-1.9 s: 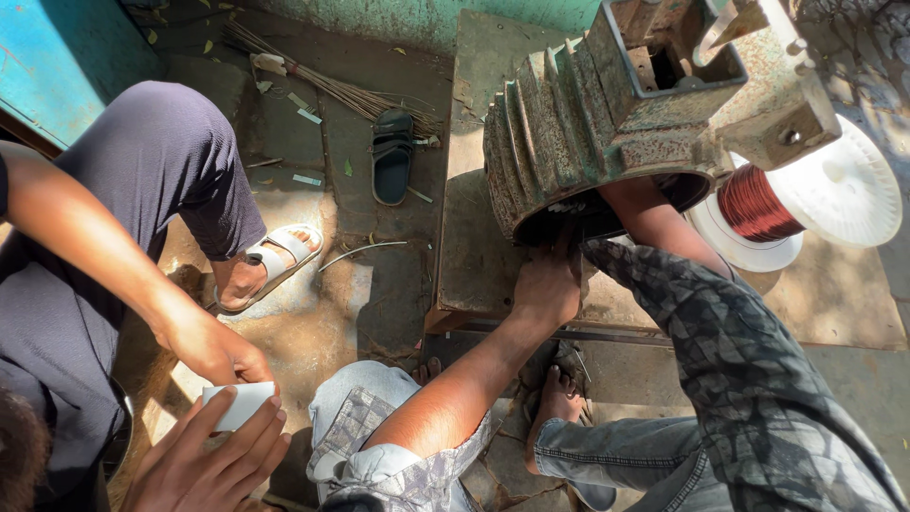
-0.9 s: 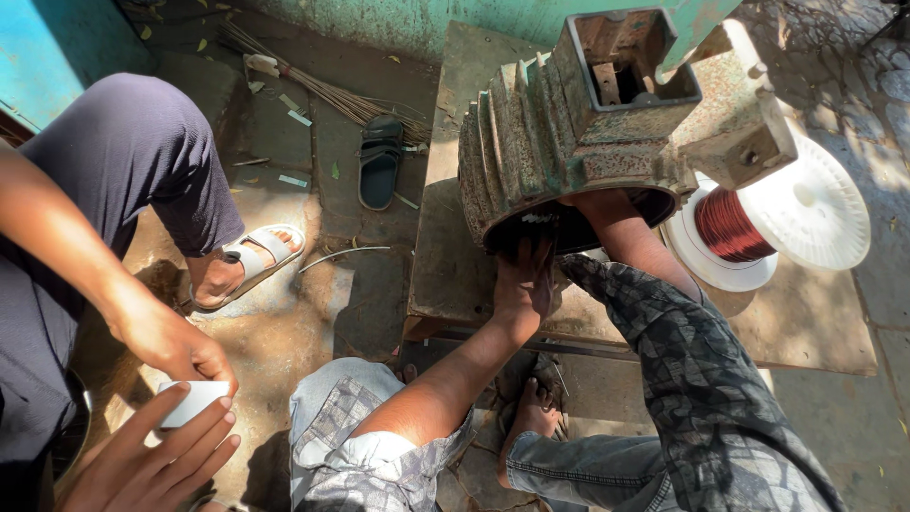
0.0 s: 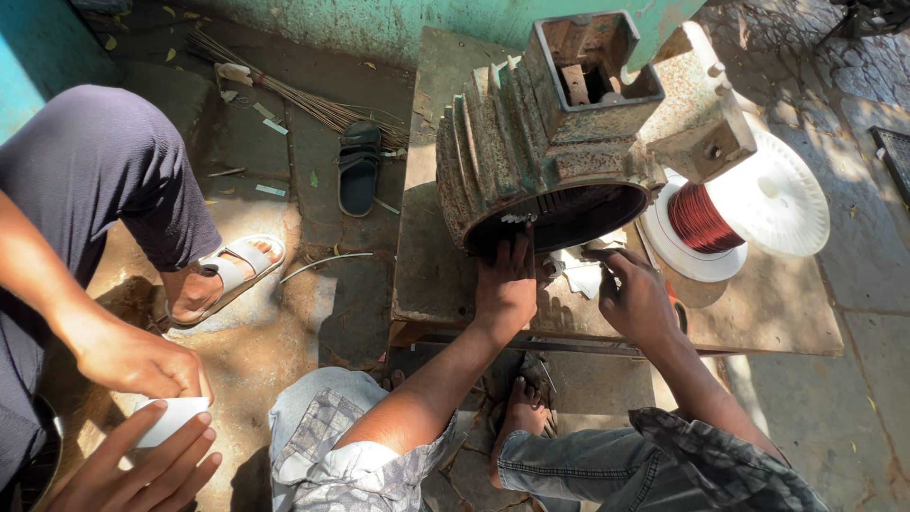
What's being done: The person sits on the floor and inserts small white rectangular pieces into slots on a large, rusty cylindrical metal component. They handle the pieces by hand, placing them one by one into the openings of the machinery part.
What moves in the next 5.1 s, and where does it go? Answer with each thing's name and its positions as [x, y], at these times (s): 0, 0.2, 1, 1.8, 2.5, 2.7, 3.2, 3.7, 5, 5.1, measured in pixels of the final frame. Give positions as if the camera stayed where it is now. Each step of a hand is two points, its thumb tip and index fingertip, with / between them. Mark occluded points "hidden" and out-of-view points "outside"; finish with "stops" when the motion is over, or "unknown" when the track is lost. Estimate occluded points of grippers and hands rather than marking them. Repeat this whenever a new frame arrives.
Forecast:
white rectangular insulation paper: hidden hidden hidden [584, 287] [564, 316] [559, 322] [559, 330] [558, 331] [568, 321] [570, 320]
left hand: [527, 287]/[523, 230] [533, 282]/[524, 224] [531, 302]/[518, 284] [533, 292]/[516, 273] [557, 293]/[553, 289] [559, 293]/[554, 279] [564, 301]/[564, 286] [565, 303]/[564, 292] [569, 300]/[574, 288] [570, 301]/[576, 291]
right hand: [609, 282]/[595, 256] [612, 286]/[604, 269] [576, 284]/[592, 281] [608, 287]/[617, 280] [589, 314]/[585, 285] [577, 315]/[575, 287] [574, 308]/[574, 295] [571, 310]/[573, 297] [584, 307]/[588, 293] [585, 307]/[588, 295]

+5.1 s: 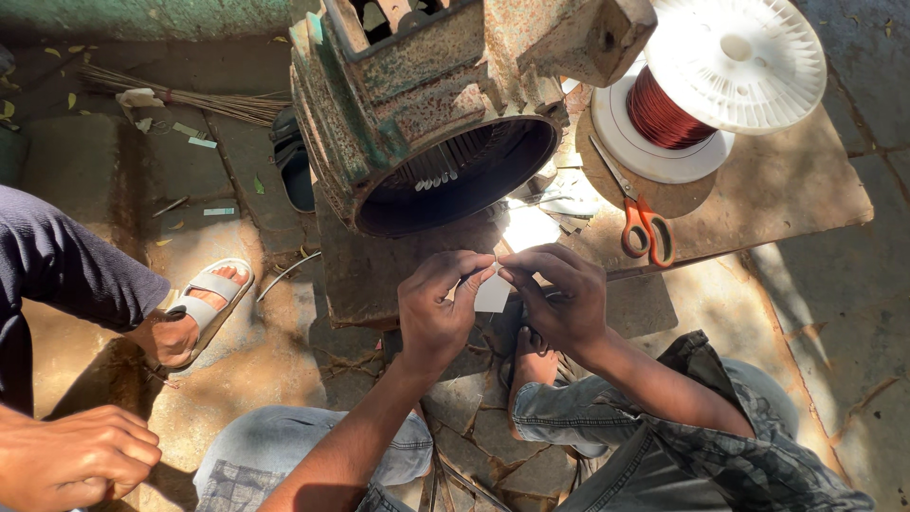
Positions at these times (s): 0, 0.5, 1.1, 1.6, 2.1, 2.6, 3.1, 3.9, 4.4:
white rectangular insulation paper: [492, 290] [494, 279] [499, 287] [498, 286] [495, 270] [493, 277] [494, 285] [492, 280] [489, 288]

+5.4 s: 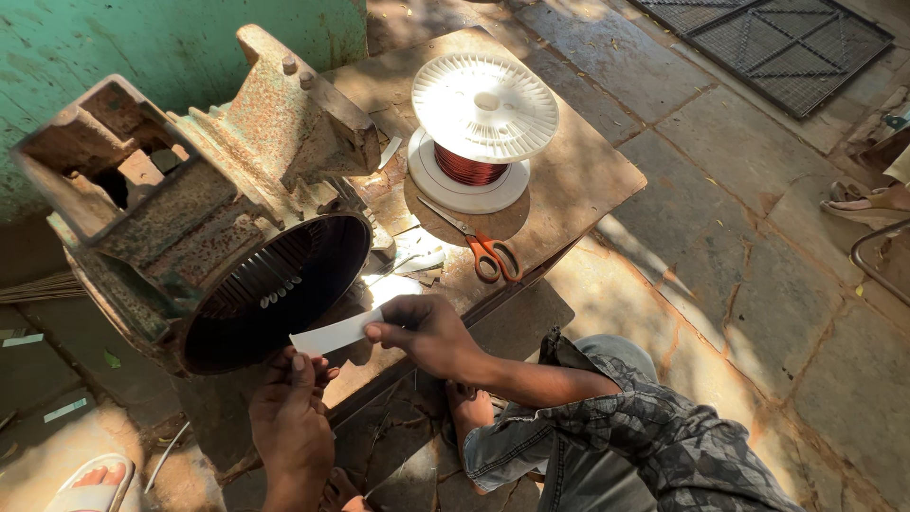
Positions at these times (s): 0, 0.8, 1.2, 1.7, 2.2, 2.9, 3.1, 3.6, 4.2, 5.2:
white rectangular insulation paper: [337, 333] [369, 378] [373, 381] [371, 377] [369, 380] [362, 377] [362, 373] stops
left hand: [304, 355]/[310, 349] [348, 361]/[340, 347] [352, 361]/[346, 350] [352, 362]/[348, 349] [349, 360]/[350, 351] [349, 358]/[344, 347] [346, 357]/[346, 347] [346, 357]/[341, 347] [351, 358]/[342, 344] [351, 355]/[351, 351]
right hand: [370, 330]/[363, 326] [362, 356]/[359, 344] [364, 357]/[360, 345] [365, 356]/[361, 348] [367, 353]/[364, 347] [371, 347]/[361, 337] [369, 347]/[359, 341] [373, 344]/[367, 335] [371, 347]/[367, 333] [369, 348]/[363, 344]

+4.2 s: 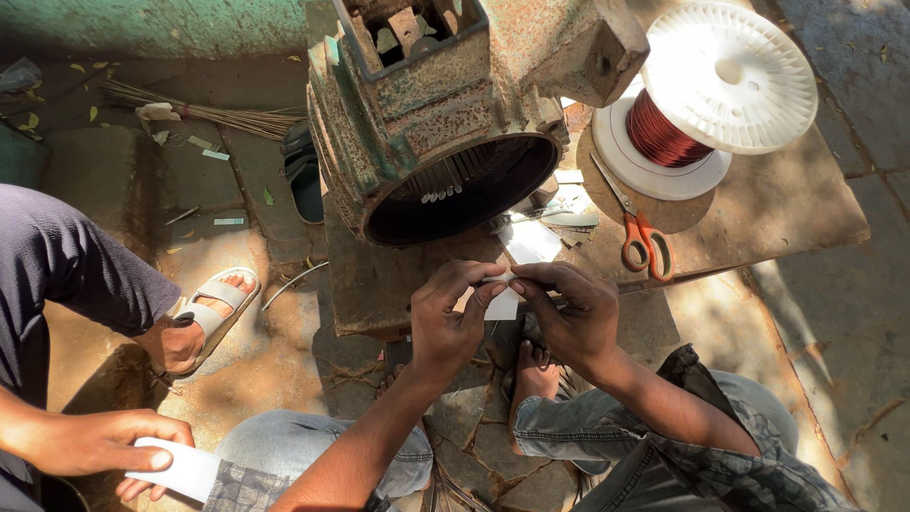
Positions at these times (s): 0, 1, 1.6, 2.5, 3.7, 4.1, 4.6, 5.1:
white rectangular insulation paper: [500, 297] [499, 297] [495, 289] [455, 291] [458, 288] [461, 289] stops
steel open-ended wrench: [529, 216] [529, 216] [529, 216] [544, 218] [559, 258] [558, 248] [553, 273] [548, 288]
left hand: [502, 284]/[499, 268] [495, 282]/[495, 278] [493, 284]/[490, 279] [460, 281]/[445, 276] [461, 277]/[441, 291] [461, 278]/[440, 288] [461, 282]/[441, 282] [466, 279]/[438, 280]
right hand: [518, 283]/[520, 269] [512, 283]/[510, 277] [513, 279]/[509, 274] [545, 222]/[535, 204] [531, 260]/[538, 223] [541, 250]/[542, 212] [521, 271]/[527, 259] [503, 292]/[502, 279]

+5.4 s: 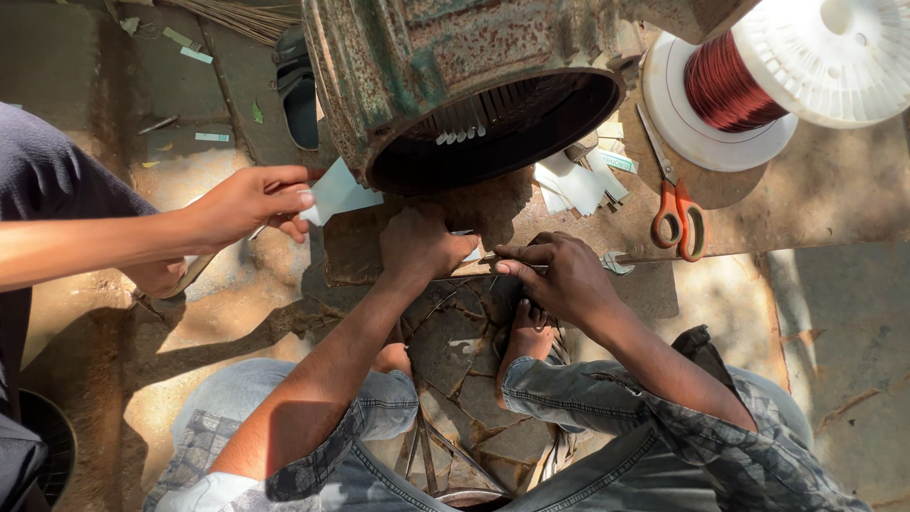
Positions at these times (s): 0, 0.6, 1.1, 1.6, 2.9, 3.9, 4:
white rectangular insulation paper: [471, 250] [468, 254] [469, 247] [460, 241] [464, 240] [449, 226] [450, 225]
steel open-ended wrench: [557, 260] [534, 263] [532, 261] [531, 259] [528, 252] [572, 247] [572, 247]
left hand: [475, 239]/[444, 236] [476, 239]/[440, 231] [474, 233]/[439, 222] [464, 241]/[431, 235] [468, 235]/[431, 224] [456, 233]/[443, 218] [461, 232]/[449, 217]
right hand: [500, 271]/[501, 253] [475, 269]/[485, 250] [479, 268]/[488, 246] [477, 266]/[487, 247] [482, 251]/[488, 244] [497, 242]/[504, 227] [497, 242]/[505, 226]

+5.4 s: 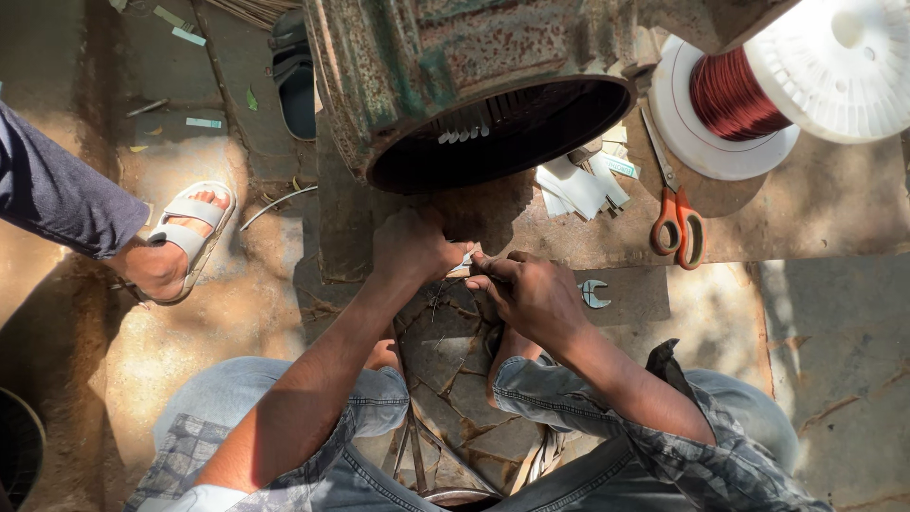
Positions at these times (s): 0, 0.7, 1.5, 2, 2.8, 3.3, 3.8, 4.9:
white rectangular insulation paper: [465, 259] [463, 254] [454, 248] [457, 249] [458, 246] [460, 238] [459, 244] [474, 223]
steel open-ended wrench: [537, 279] [531, 271] [525, 262] [530, 275] [533, 280] [604, 189] stops
left hand: [475, 249]/[435, 243] [469, 241]/[434, 235] [458, 250]/[420, 243] [458, 246]/[424, 239] [451, 245]/[424, 237] [469, 239]/[429, 241] stops
right hand: [470, 286]/[478, 260] [467, 279]/[474, 258] [467, 254]/[479, 244] [463, 269]/[474, 249] [475, 284]/[483, 267] [535, 231]/[536, 199] [579, 247]/[558, 219] [490, 275]/[496, 243]

